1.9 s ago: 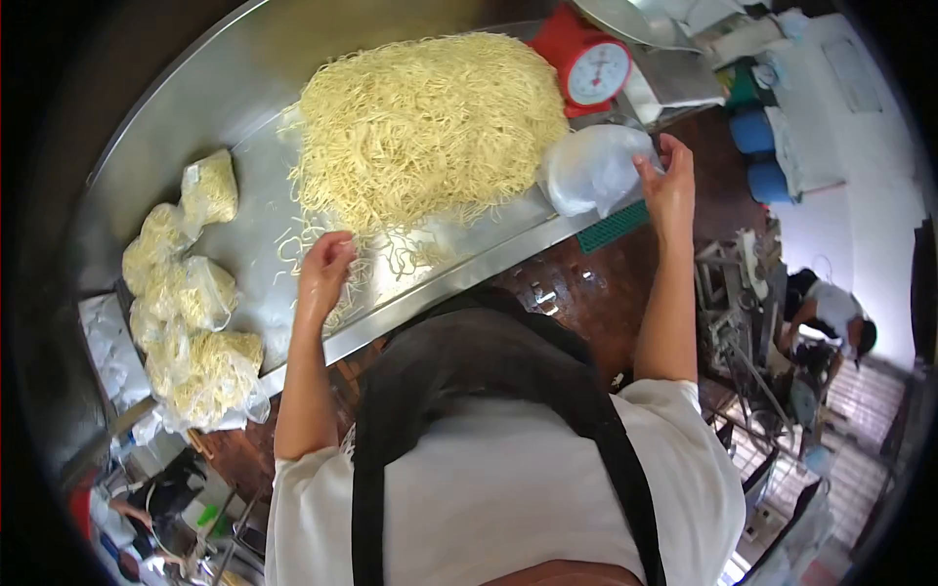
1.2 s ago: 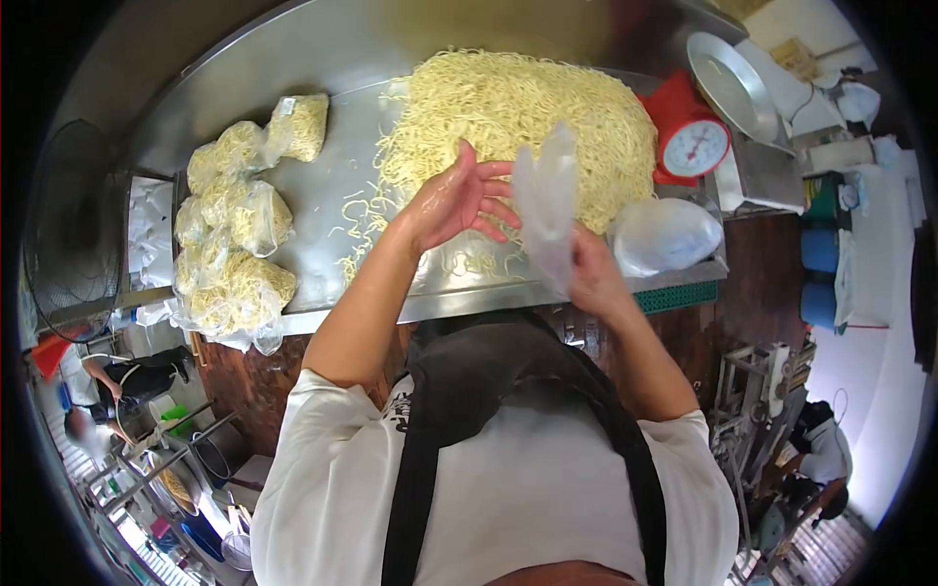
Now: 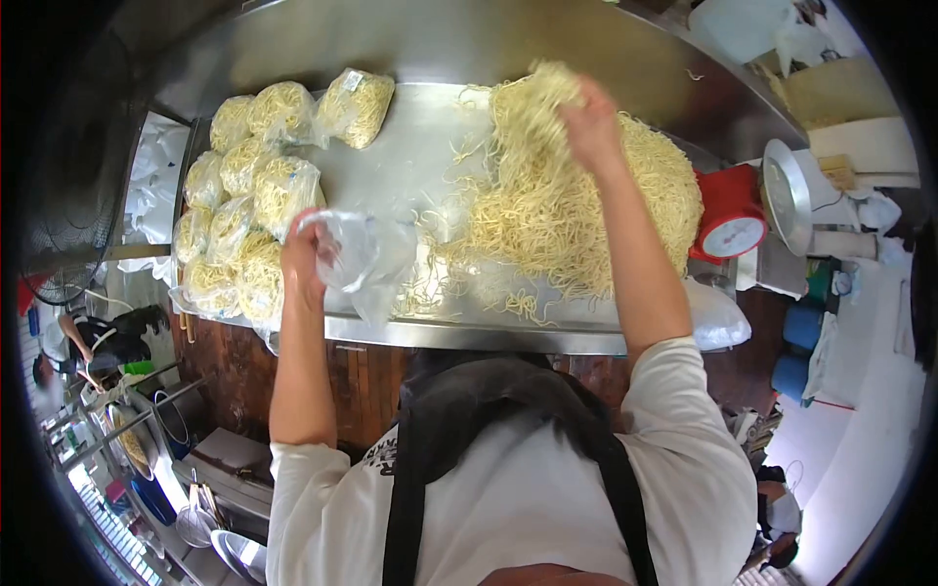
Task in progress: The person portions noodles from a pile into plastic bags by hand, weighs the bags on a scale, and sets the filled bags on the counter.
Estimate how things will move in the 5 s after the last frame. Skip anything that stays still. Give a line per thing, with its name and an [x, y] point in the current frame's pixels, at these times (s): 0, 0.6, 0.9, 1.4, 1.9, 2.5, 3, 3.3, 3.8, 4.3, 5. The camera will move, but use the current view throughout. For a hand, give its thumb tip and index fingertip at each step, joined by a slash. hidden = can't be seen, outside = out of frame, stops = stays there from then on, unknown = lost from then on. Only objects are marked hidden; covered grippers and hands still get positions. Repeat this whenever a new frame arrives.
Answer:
clear plastic bag: [366, 258] [470, 38] [538, 95] [422, 191] [421, 220] [413, 236] [335, 234] [386, 224] [390, 216] [412, 221] [416, 216]
handful of yellow noodles: [539, 125] [720, 97] [526, 184] [438, 228] [418, 220] [432, 219] [369, 220] [390, 221] [386, 215] [416, 219] [425, 231]
left hand: [319, 222]/[317, 210] [409, 6]/[398, 14] [490, 145]/[496, 114] [396, 239]/[394, 224] [444, 261]/[443, 241] [411, 242]/[411, 223] [370, 255]/[357, 218] [395, 240]/[400, 214] [421, 251]/[414, 240] [409, 245]/[401, 244] [430, 229]/[419, 219]

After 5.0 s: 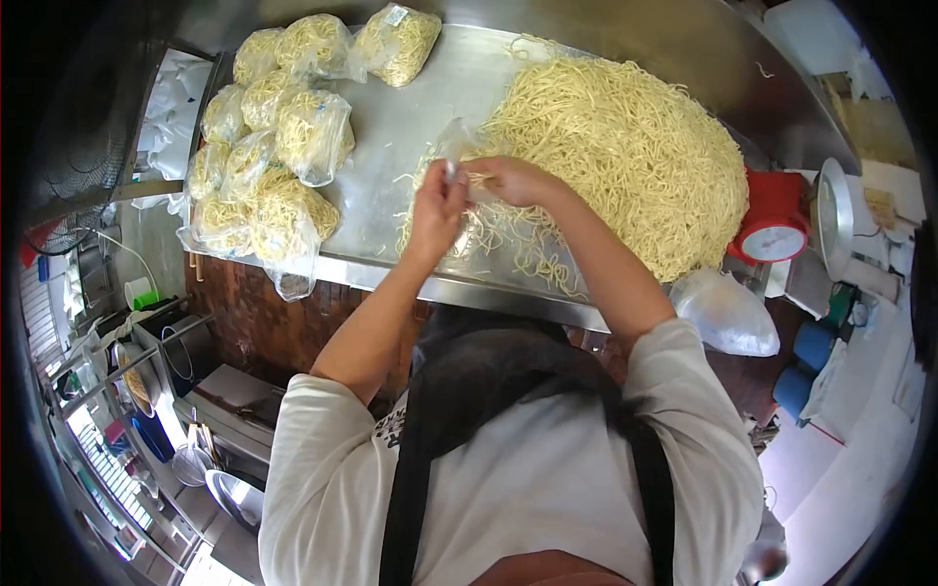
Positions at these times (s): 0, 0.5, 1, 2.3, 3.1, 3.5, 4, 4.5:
clear plastic bag: [456, 164] [458, 182] [422, 232] [451, 205] [767, 260] [875, 286] [862, 292] [856, 278]
handful of yellow noodles: [463, 182] [456, 187] [422, 236] [451, 207] [747, 276] [871, 289] [856, 294] [850, 280]
left hand: [471, 180]/[459, 168] [470, 188]/[471, 164] [418, 218]/[424, 197] [398, 188]/[416, 184] [804, 189]/[791, 191] [879, 248]/[873, 241] [880, 263]/[871, 235] [876, 269]/[877, 219]
right hand: [486, 175]/[474, 169] [520, 171]/[503, 141] [567, 85]/[567, 73] [448, 193]/[443, 180] [865, 269]/[868, 248] [817, 392]/[826, 380] [767, 394]/[773, 380] [751, 400]/[757, 386]

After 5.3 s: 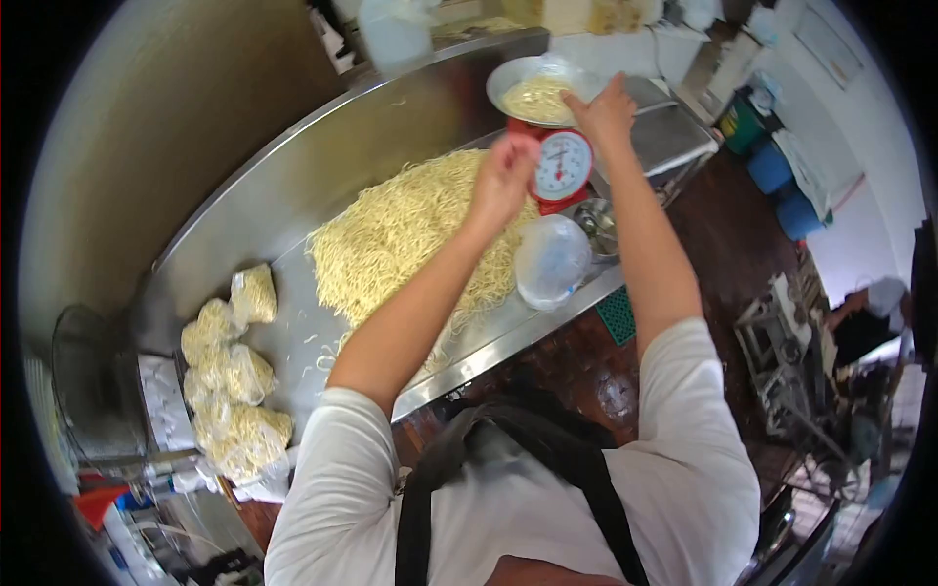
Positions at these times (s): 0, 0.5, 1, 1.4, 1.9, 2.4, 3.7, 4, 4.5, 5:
clear plastic bag: [541, 94] [425, 182] [390, 343] [390, 365] [398, 341] [398, 325] [405, 362] [403, 358] [410, 361] [420, 358]
handful of yellow noodles: [538, 100] [427, 198] [404, 360] hidden hidden hidden hidden hidden hidden [425, 365]
left hand: [532, 150]/[535, 150] [387, 265]/[355, 226] [385, 339]/[381, 324] [400, 366]/[387, 345] [381, 334]/[386, 329] [397, 349]/[365, 328] [396, 355]/[396, 349] [394, 356]/[386, 346] [396, 357]/[388, 349] [410, 349]/[410, 343]
right hand: [570, 96]/[617, 79] [394, 168]/[396, 157] [417, 356]/[409, 319] [378, 372]/[372, 358] [398, 366]/[388, 343] [374, 320]/[370, 322] [395, 352]/[391, 345] [398, 353]/[393, 340] [410, 353]/[401, 344] [418, 347]/[403, 343]

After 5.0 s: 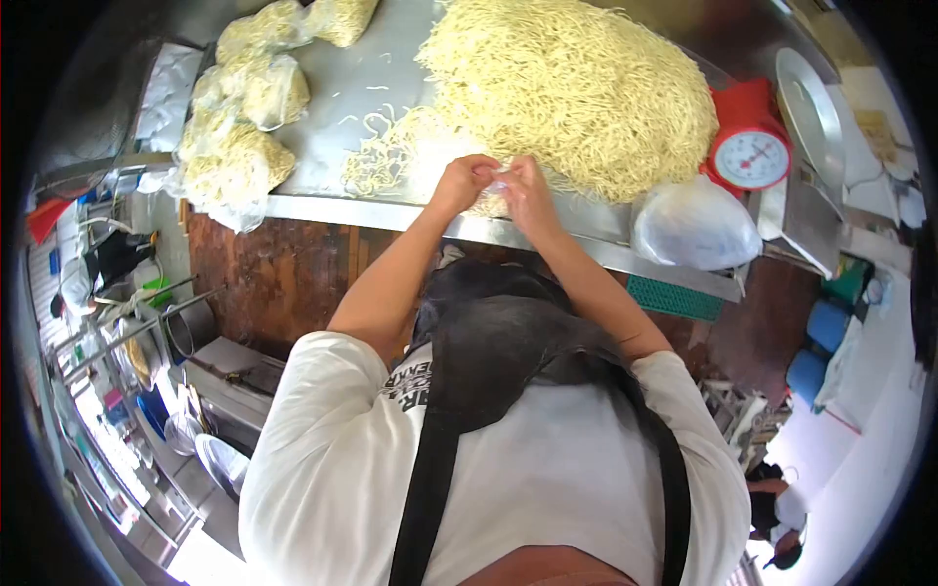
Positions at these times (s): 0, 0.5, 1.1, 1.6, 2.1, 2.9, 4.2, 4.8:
clear plastic bag: [492, 193] [511, 165] [493, 110] [521, 124] [533, 117] [495, 42] [412, 15] [412, 15]
handful of yellow noodles: [491, 204] [505, 164] [485, 109] [515, 123] [527, 116] [481, 41] [410, 16] [410, 16]
left hand: [490, 177]/[494, 170] [348, 134]/[332, 132] [477, 126]/[479, 124] [445, 54]/[429, 39] [438, 28]/[439, 28] [505, 73]/[518, 68] [357, 104]/[359, 100] [505, 115]/[510, 93]
right hand: [506, 186]/[496, 170] [536, 155]/[539, 158] [552, 126]/[558, 129] [560, 145]/[566, 149] [570, 143]/[577, 149] outside [606, 152]/[608, 138] [582, 183]/[579, 170]

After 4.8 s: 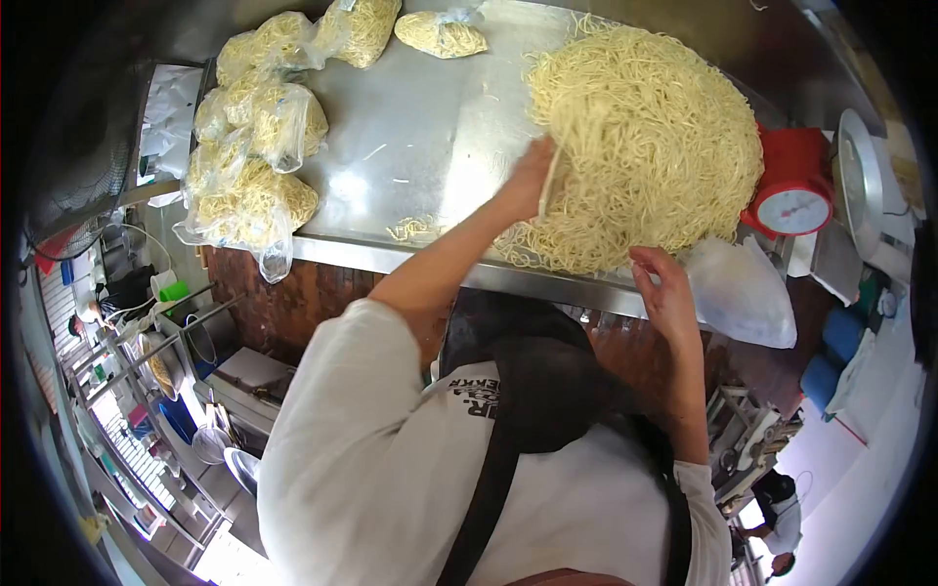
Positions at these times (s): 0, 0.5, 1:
left hand: [557, 170]/[562, 141] [465, 179]/[469, 172] [404, 161]/[404, 150]
right hand: [639, 266]/[637, 249] [649, 284]/[648, 268] [651, 296]/[650, 281]

